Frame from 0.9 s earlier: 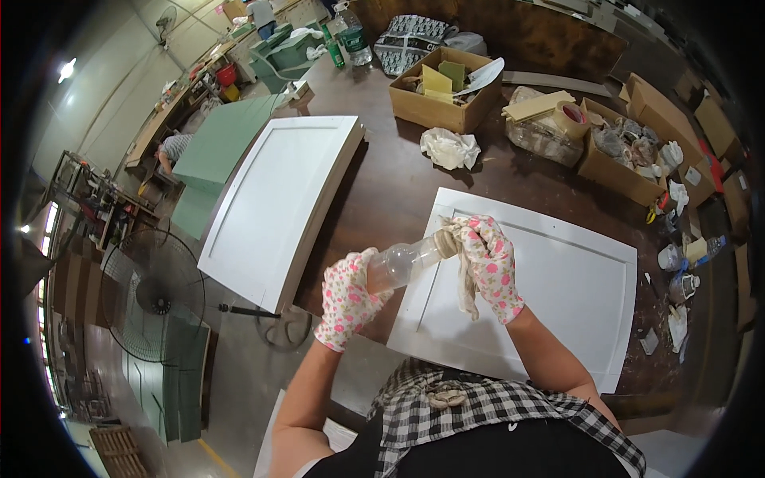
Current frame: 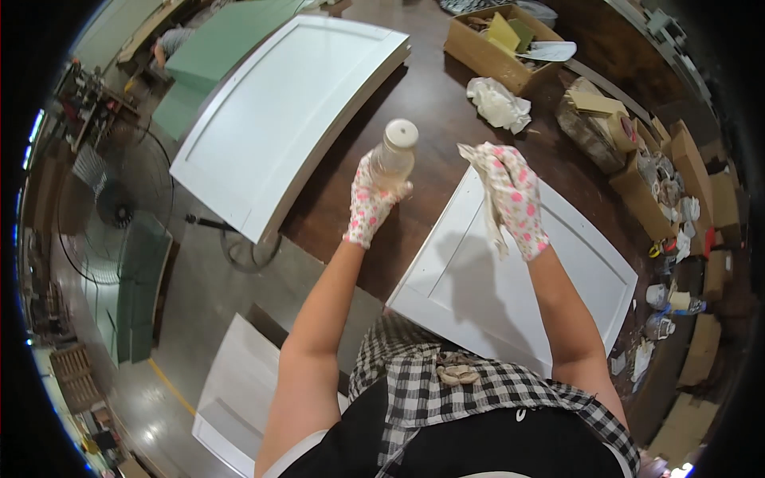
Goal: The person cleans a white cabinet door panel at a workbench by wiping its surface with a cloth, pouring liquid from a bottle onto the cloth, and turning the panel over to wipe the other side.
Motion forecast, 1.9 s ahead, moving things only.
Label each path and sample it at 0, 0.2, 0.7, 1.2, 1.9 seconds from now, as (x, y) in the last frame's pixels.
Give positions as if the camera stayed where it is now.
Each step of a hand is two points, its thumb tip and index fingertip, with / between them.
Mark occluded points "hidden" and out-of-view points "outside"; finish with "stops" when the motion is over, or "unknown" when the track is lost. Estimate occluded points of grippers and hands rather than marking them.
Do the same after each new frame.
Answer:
clear plastic bottle with orange liquid: (393, 158) (376, 156) stops
stained beige wiping cloth: (486, 185) (484, 232) (435, 248) (438, 225) (461, 182)
left hand: (410, 186)/(383, 154) (395, 194)/(348, 161) (430, 300)/(401, 269) (446, 292)/(415, 238) (437, 283)/(419, 238)
right hand: (485, 166)/(478, 157) (483, 216)/(474, 206) (445, 262)/(430, 248) (440, 233)/(433, 219) (463, 177)/(467, 180)

